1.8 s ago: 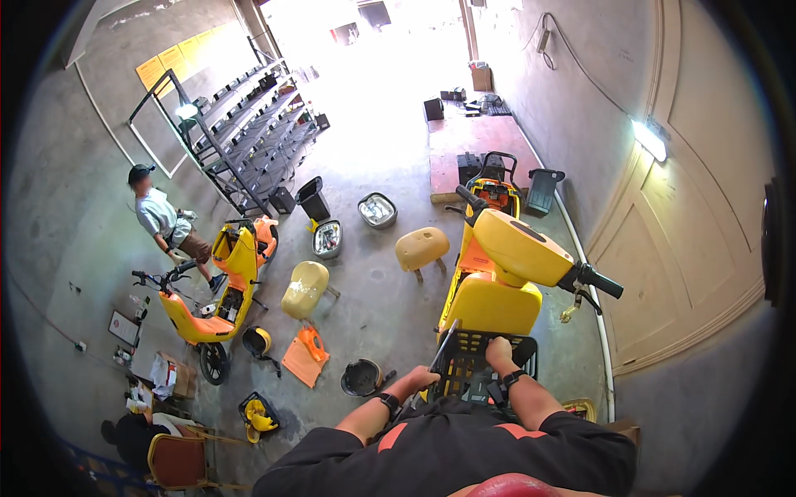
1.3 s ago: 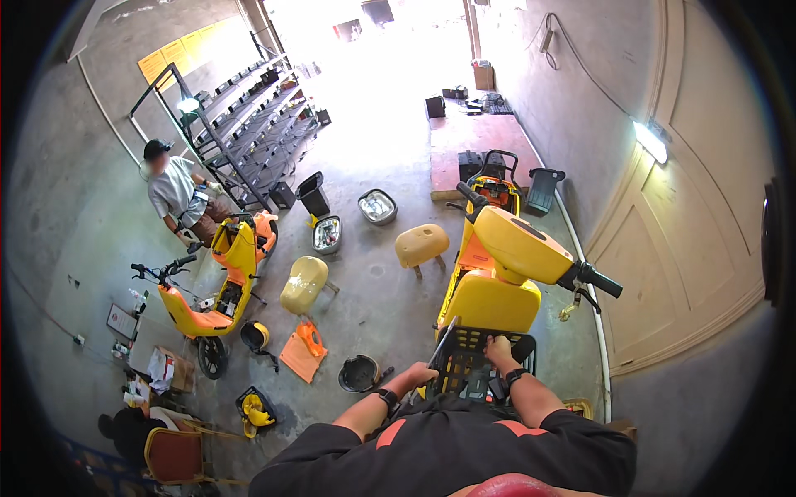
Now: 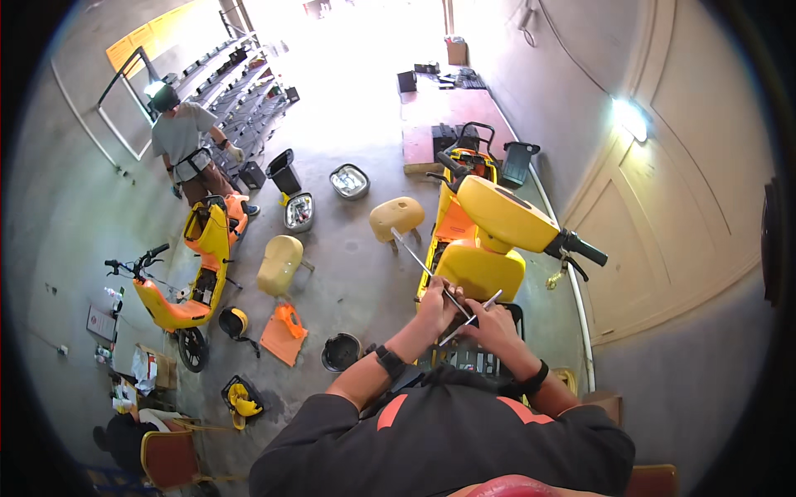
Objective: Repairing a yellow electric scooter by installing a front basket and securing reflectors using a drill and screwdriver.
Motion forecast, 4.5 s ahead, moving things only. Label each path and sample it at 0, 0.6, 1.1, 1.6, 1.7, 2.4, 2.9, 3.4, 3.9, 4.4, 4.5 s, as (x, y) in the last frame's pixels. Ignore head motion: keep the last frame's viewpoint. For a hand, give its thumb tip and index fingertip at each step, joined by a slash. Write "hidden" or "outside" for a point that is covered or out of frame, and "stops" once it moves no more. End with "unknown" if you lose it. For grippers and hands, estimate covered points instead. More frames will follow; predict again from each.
metal T-handle socket wrench: (442, 287) (500, 327) (494, 381) (491, 384) (492, 379) (490, 343) (475, 352) (474, 360) (477, 349) stops
black plastic scooter basket: (480, 342) (473, 340) (471, 343) (471, 345) (470, 343) (463, 340) (475, 347) (479, 354) (477, 346) stops
left hand: (435, 273)/(446, 280) (453, 322)/(448, 314) (435, 345)/(443, 340) (427, 351)/(430, 346) (424, 352)/(427, 347) (419, 328)/(416, 323) (474, 319)/(473, 324) (477, 325)/(480, 325) stops
right hand: (461, 332)/(471, 295) (529, 336)/(530, 325) (520, 379)/(524, 374) (501, 393)/(497, 392) (503, 389)/(499, 387) (494, 361)/(494, 357) (476, 368)/(481, 363) (473, 373)/(476, 370) (475, 372)/(479, 369) stops

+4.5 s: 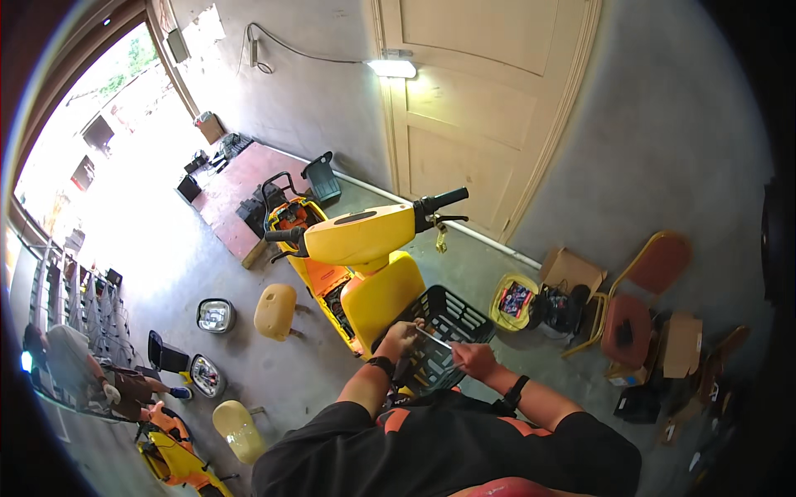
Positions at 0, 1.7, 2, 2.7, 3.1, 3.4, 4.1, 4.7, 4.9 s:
metal T-handle socket wrench: (438, 340) (458, 333) (457, 342) (447, 342) (441, 342) (447, 330) (447, 344) (440, 342) (442, 340)
right hand: (458, 351)/(457, 347) (478, 346)/(490, 330) (481, 341)/(474, 353) (465, 363)/(466, 348) (460, 359)/(468, 358) (469, 342)/(467, 346) (477, 347)/(476, 339) (458, 364)/(469, 361) (460, 358)/(472, 357)

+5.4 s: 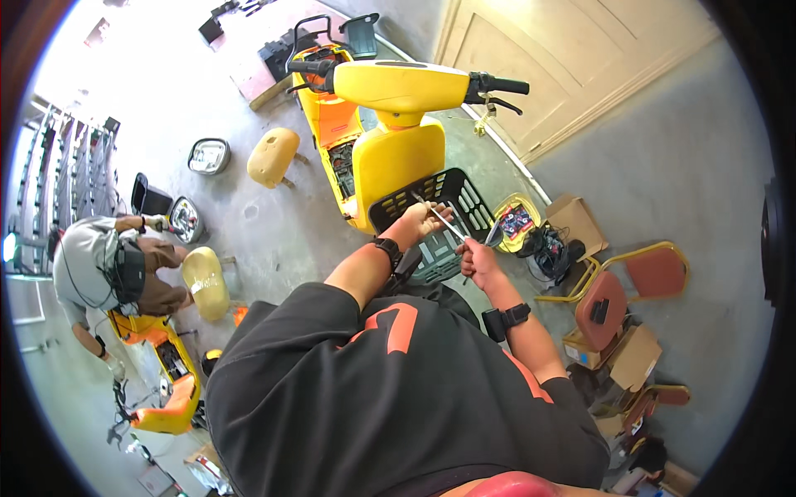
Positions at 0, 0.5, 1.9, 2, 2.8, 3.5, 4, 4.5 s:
right hand: (467, 238)/(460, 249) (486, 239)/(500, 215) (457, 245)/(458, 244) (459, 243)/(458, 241) (471, 242)/(462, 241) (468, 246)/(468, 240) (468, 250)/(467, 241) (469, 242)/(465, 241)

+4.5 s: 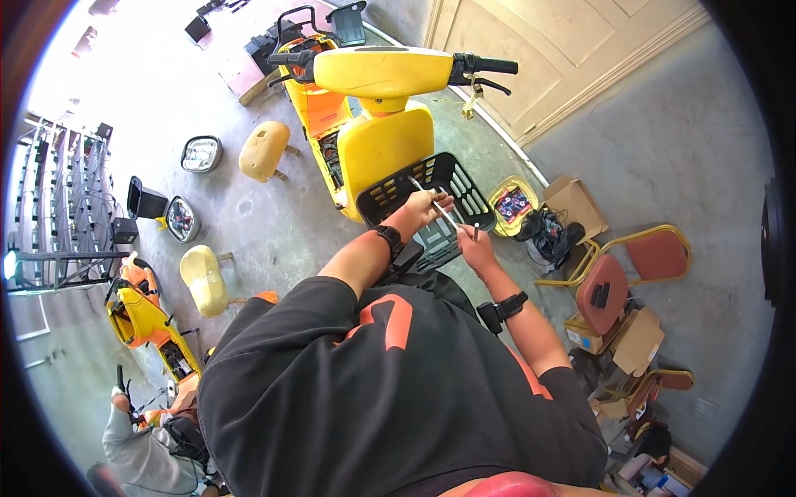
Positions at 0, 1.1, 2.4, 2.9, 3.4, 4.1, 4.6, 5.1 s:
left hand: (433, 192)/(439, 192) (448, 204)/(450, 208) (443, 198)/(447, 202) (446, 197)/(450, 198) (449, 197)/(454, 199) (440, 197)/(445, 201) stops
right hand: (461, 230)/(457, 229) (466, 232)/(474, 237) (467, 223)/(456, 227) (480, 233)/(476, 212) (477, 214)/(469, 218) (477, 238)/(469, 214) (463, 234)/(460, 227) (464, 230)/(466, 217)

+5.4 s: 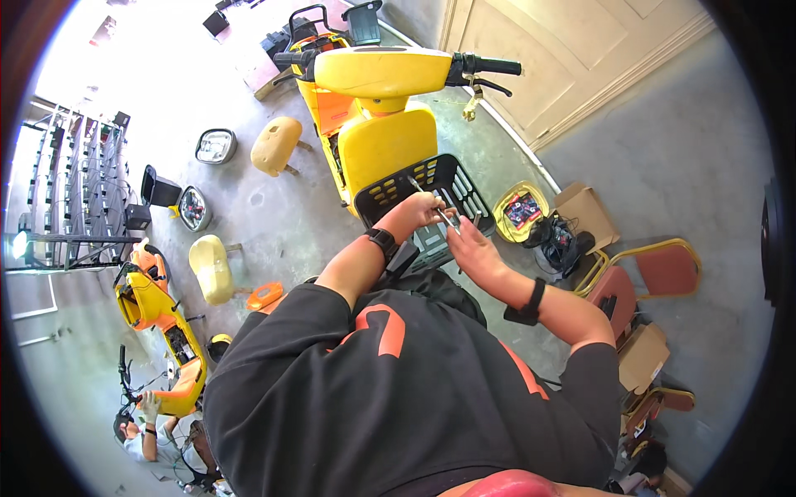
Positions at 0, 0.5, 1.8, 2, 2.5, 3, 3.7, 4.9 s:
right hand: (457, 251)/(447, 232) (459, 244)/(462, 241) (456, 232)/(451, 223) (464, 224)/(453, 222) (472, 242)/(467, 218) (464, 225)/(454, 226) (460, 243)/(463, 231) (465, 216)/(461, 220)

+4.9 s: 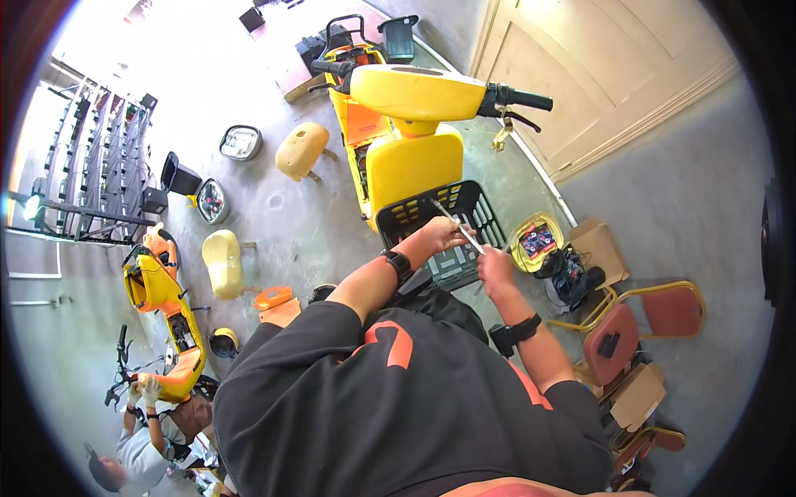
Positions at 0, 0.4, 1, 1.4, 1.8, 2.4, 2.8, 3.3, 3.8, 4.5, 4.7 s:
right hand: (484, 245)/(479, 249) (499, 262)/(507, 251) (479, 253)/(470, 253) (493, 266)/(505, 248) (471, 266)/(473, 255) (500, 259)/(511, 244) (481, 253)/(484, 251) (484, 254)/(481, 252) (466, 257)/(471, 254) (469, 251)/(465, 251) (473, 248)/(467, 254)

